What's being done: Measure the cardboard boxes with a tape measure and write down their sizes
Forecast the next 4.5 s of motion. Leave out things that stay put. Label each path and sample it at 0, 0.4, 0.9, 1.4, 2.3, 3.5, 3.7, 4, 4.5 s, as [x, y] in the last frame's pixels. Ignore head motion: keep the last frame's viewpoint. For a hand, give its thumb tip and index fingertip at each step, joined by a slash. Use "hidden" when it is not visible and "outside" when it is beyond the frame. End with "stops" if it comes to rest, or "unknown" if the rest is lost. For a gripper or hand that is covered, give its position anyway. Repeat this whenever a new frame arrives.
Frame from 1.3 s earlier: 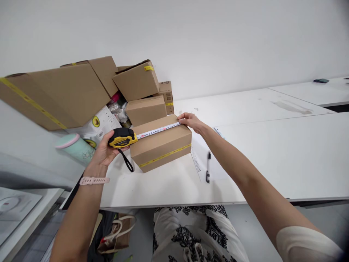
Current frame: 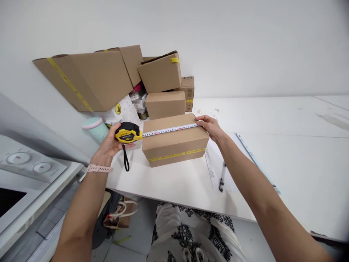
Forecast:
yellow and black tape measure: [128, 133] [128, 133] [127, 133] [127, 133] [131, 132] [131, 133] [131, 133] [131, 135] [127, 143]
left hand: [121, 125]/[129, 128] [121, 125]/[128, 128] [122, 123]/[129, 128] [122, 123]/[128, 128] [126, 122]/[131, 127] [126, 124]/[132, 127] [125, 124]/[132, 128] [126, 126]/[132, 129] [119, 135]/[128, 139]
right hand: [196, 123]/[197, 120] [195, 122]/[198, 120] [197, 120]/[197, 124] [197, 118]/[203, 123] [198, 123]/[202, 121] [203, 115]/[196, 117] [202, 117]/[196, 113] [199, 119]/[195, 115] [195, 123]/[191, 119]

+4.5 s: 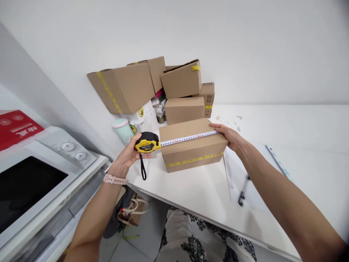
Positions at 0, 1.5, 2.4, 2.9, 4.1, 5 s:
yellow and black tape measure: [147, 143] [211, 210] [238, 209] [220, 216] [138, 148] [157, 136]
closed cardboard box with yellow tape stripe: [193, 144] [193, 144] [193, 144] [193, 144] [176, 145] [191, 142]
left hand: [141, 134]/[148, 139] [210, 218]/[213, 201] [253, 213]/[229, 184] [224, 233]/[215, 188] [134, 156]/[141, 137] [154, 143]/[159, 122]
right hand: [214, 129]/[209, 125] [203, 116]/[206, 120] [200, 122]/[203, 126] [215, 109]/[209, 117] [210, 172]/[209, 167] [224, 131]/[227, 127]

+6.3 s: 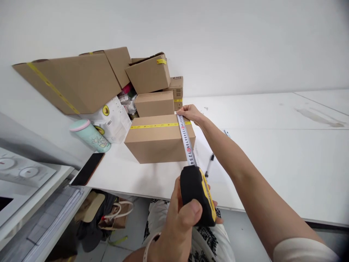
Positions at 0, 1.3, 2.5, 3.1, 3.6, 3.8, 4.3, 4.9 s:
yellow and black tape measure: [197, 195] [202, 207] [162, 118] [166, 113] stops
black and clear pen: [209, 165] [209, 165] [209, 171] [202, 164] [236, 161] [223, 162] [223, 173] [225, 168]
left hand: [197, 201]/[202, 183] [214, 244]/[175, 164] [171, 124]/[165, 109] [199, 186]/[200, 191] [206, 209]/[210, 186] [203, 206]/[210, 185] stops
right hand: [176, 113]/[180, 114] [203, 124]/[201, 134] [213, 161]/[207, 160] [216, 159]/[216, 167] [219, 161]/[221, 163] [209, 161]/[207, 162] [201, 162]/[204, 163] [202, 165]/[208, 170]

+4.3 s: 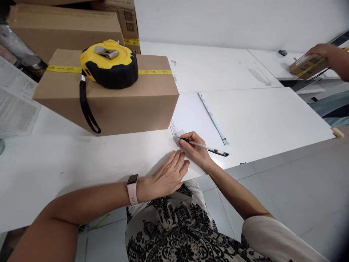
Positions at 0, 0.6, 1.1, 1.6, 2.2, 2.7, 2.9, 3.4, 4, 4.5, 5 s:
right hand: [180, 141]/[182, 140] [180, 143]/[187, 146] stops

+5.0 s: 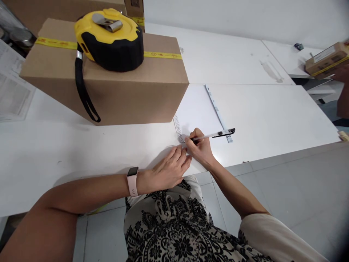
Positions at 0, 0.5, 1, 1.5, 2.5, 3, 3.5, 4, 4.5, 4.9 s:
yellow and black tape measure: [110, 40] [110, 40] [110, 40] [110, 40] [113, 42] outside outside outside [132, 79] [3, 59]
closed cardboard box with yellow tape stripe: [109, 78] [109, 78] [109, 78] [109, 78] [109, 78] [109, 78] [122, 85] [128, 103] [125, 101] [125, 101]
black and clear pen: [209, 136] [210, 136] [210, 136] [217, 136] [182, 136] stops
left hand: [183, 176]/[189, 156] [183, 177]/[189, 156] [184, 176]/[190, 156] [184, 176]/[189, 156] [144, 57]/outside unknown
right hand: [186, 139]/[192, 142] [186, 139]/[192, 141] [186, 139]/[192, 141] [189, 134]/[195, 138] [195, 129]/[192, 119] [195, 125]/[190, 116] [176, 110]/[173, 83] [185, 65]/[175, 64] outside/[183, 74] [193, 22]/[194, 65]

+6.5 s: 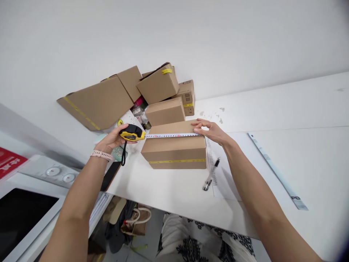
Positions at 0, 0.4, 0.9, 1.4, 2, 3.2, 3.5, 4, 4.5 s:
yellow and black tape measure: [132, 133] [130, 140] [129, 141] [130, 139] [176, 227] [210, 216] [210, 215] [211, 216] [184, 215]
left hand: [130, 126]/[134, 129] [128, 132]/[132, 137] [128, 134]/[131, 138] [127, 132]/[130, 136] [165, 232]/[184, 214] [206, 213]/[222, 206] [206, 214]/[223, 204] [206, 214]/[222, 205] [182, 229]/[179, 188]
right hand: [193, 130]/[195, 132] [192, 129]/[196, 132] [192, 129]/[197, 132] [192, 129]/[196, 132] [199, 118]/[197, 118] [188, 123]/[191, 125] [188, 123]/[191, 125] [188, 123]/[191, 125] [202, 113]/[201, 117]

